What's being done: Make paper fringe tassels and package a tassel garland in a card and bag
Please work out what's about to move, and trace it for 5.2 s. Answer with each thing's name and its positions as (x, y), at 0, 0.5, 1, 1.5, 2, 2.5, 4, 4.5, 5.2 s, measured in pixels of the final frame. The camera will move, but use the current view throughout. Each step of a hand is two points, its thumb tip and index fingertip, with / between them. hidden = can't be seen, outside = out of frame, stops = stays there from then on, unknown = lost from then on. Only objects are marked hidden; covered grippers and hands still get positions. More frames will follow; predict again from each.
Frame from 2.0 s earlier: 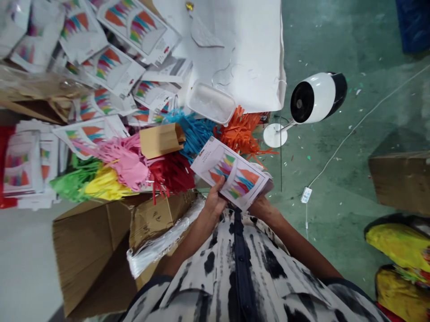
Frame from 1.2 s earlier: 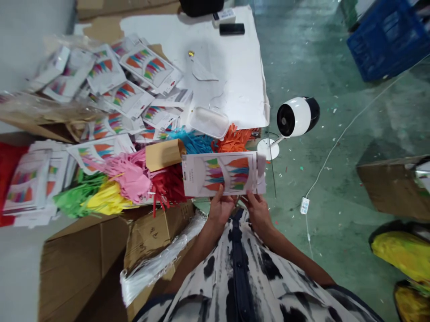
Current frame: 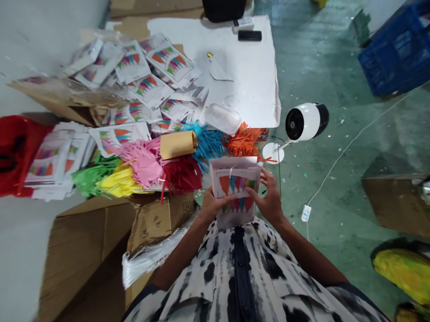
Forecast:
printed tassel garland package: (234, 190) (235, 187) (237, 194) (233, 194) (230, 197) (233, 198) (239, 196) (241, 196) (236, 199)
left hand: (236, 199)/(229, 190) (235, 199)/(230, 189) (215, 178)/(213, 164) (217, 179)/(207, 162) (204, 168)/(208, 172) (213, 165)/(214, 163) (222, 163)/(223, 164) (226, 164)/(227, 163) (227, 177)/(226, 167)
right hand: (247, 187)/(257, 171) (258, 176)/(264, 162) (256, 177)/(261, 163) (253, 179)/(256, 162) (253, 172)/(251, 171) (259, 165)/(255, 167) (264, 168)/(260, 165) (267, 165)/(263, 164) (260, 168)/(253, 167)

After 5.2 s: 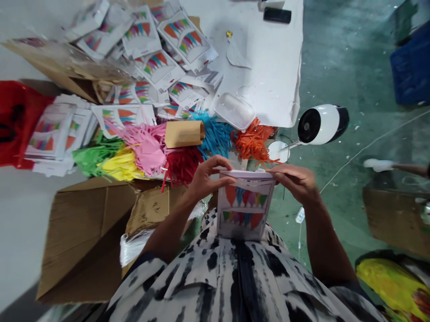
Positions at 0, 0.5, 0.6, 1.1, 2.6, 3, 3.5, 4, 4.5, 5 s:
printed tassel garland package: (245, 205) (241, 204) (241, 204) (240, 206) (238, 201) (243, 199) (244, 197) (236, 189) (224, 157) (220, 150)
tan sticker backing sheet: (184, 134) (184, 134) (184, 134) (184, 134) (184, 134) (184, 134) (184, 134) (184, 134) (184, 133) (195, 122)
left hand: (238, 181)/(237, 169) (245, 176)/(245, 173) (248, 175)/(245, 174) (242, 175)/(253, 169) (255, 169)/(256, 166) (252, 172)/(259, 164) (243, 177)/(246, 167) (235, 159)/(236, 157) (188, 148)/(194, 135) (174, 95)/(170, 95)
right hand: (274, 175)/(266, 173) (254, 186)/(258, 171) (255, 185)/(256, 176) (257, 184)/(255, 175) (254, 178)/(249, 169) (259, 175)/(255, 167) (263, 176)/(262, 168) (254, 163)/(258, 162) (232, 140)/(232, 133) (215, 142)/(213, 133)

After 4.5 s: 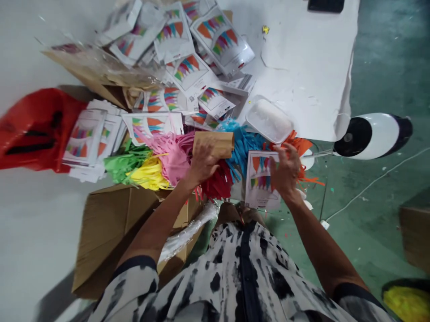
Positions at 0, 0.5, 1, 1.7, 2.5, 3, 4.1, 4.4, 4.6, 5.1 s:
printed tassel garland package: (263, 179) (328, 248) stops
tan sticker backing sheet: (214, 145) (243, 148) (332, 215) (297, 209) (295, 230) (278, 232) (275, 226) (272, 231) (267, 231) (259, 227)
left hand: (218, 163)/(227, 150) (236, 125)/(229, 123) (306, 185)/(296, 166) (303, 174)/(315, 158) (306, 216)/(297, 210) (282, 218)/(295, 221) (281, 218)/(279, 217) (281, 218)/(273, 217) (279, 218)/(271, 216) (275, 201)/(278, 197)
right hand: (269, 157)/(270, 149) (268, 175)/(260, 158) (361, 265)/(391, 247) (352, 247)/(368, 226) (320, 247)/(342, 236) (305, 229)/(295, 222) (291, 217)/(289, 214) (292, 215)/(285, 210) (294, 215)/(283, 211) (296, 218)/(294, 213)

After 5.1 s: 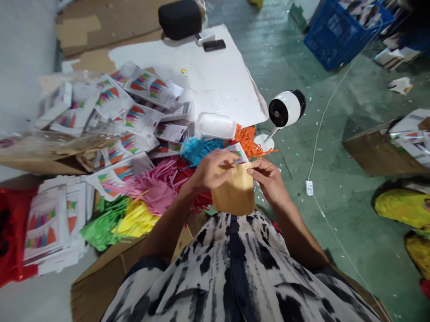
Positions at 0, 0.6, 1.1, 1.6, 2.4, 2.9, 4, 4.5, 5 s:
tan sticker backing sheet: (234, 190) (229, 164) (217, 159) (218, 154) (223, 167) (221, 164) (230, 168) (231, 153) (229, 161)
right hand: (248, 169)/(248, 168) (251, 167)/(250, 170) (246, 175)/(243, 169) (241, 179)/(240, 178) (240, 179)/(237, 177) (240, 178)/(239, 172) (248, 171)/(248, 165) (248, 172)/(247, 164) (242, 175)/(239, 171)

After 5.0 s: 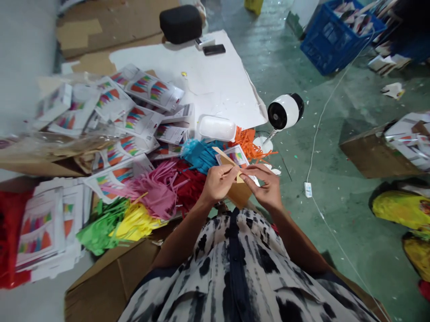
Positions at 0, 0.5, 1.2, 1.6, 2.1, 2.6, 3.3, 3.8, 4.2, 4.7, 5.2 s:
printed tassel garland package: (235, 158) (235, 158) (235, 158) (235, 158) (235, 158) (235, 158) (235, 158) (235, 158) (236, 141) (249, 148) (272, 151)
tan sticker backing sheet: (230, 163) (240, 183) (232, 179) (206, 153) (216, 159) (216, 159) (216, 159) (182, 152) (182, 158) stops
left hand: (241, 168)/(238, 180) (238, 167)/(231, 182) (233, 164)/(229, 179) (201, 152)/(198, 158) (244, 171)/(245, 170) (239, 167)/(239, 170) (249, 165)/(248, 155) (202, 155)/(201, 146) (235, 157)/(225, 148) (240, 161)/(235, 157) (250, 161)/(244, 159)
right hand: (243, 176)/(240, 172) (242, 178)/(240, 178) (241, 179)/(241, 179) (246, 173)/(249, 171) (248, 170)/(250, 170) (257, 162)/(256, 161) (256, 153)/(256, 156) (252, 143)/(252, 144) (235, 146)/(234, 140) (246, 154)/(245, 150) (257, 153)/(260, 151)

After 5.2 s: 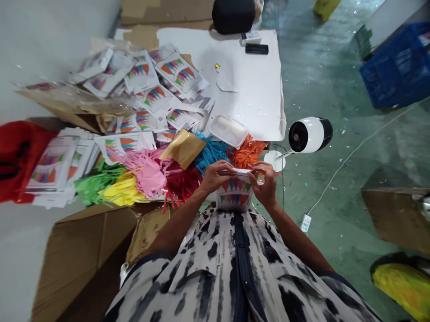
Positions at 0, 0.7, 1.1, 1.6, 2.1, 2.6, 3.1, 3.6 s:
printed tassel garland package: (234, 189) (239, 193) (238, 192) (237, 192) (239, 191) (245, 191) (244, 191) hidden
left hand: (239, 177)/(236, 172) (244, 179)/(244, 170) (242, 178)/(245, 170) (245, 179)/(244, 171) (245, 173)/(241, 166) (249, 175)/(250, 171) (242, 178)/(241, 167) (173, 157)/(161, 143)
right hand: (250, 172)/(254, 171) (246, 177)/(248, 178) (247, 175)/(249, 175) (246, 174)/(249, 174) (249, 171)/(247, 166) (256, 176)/(253, 172) (255, 180)/(255, 175) unknown

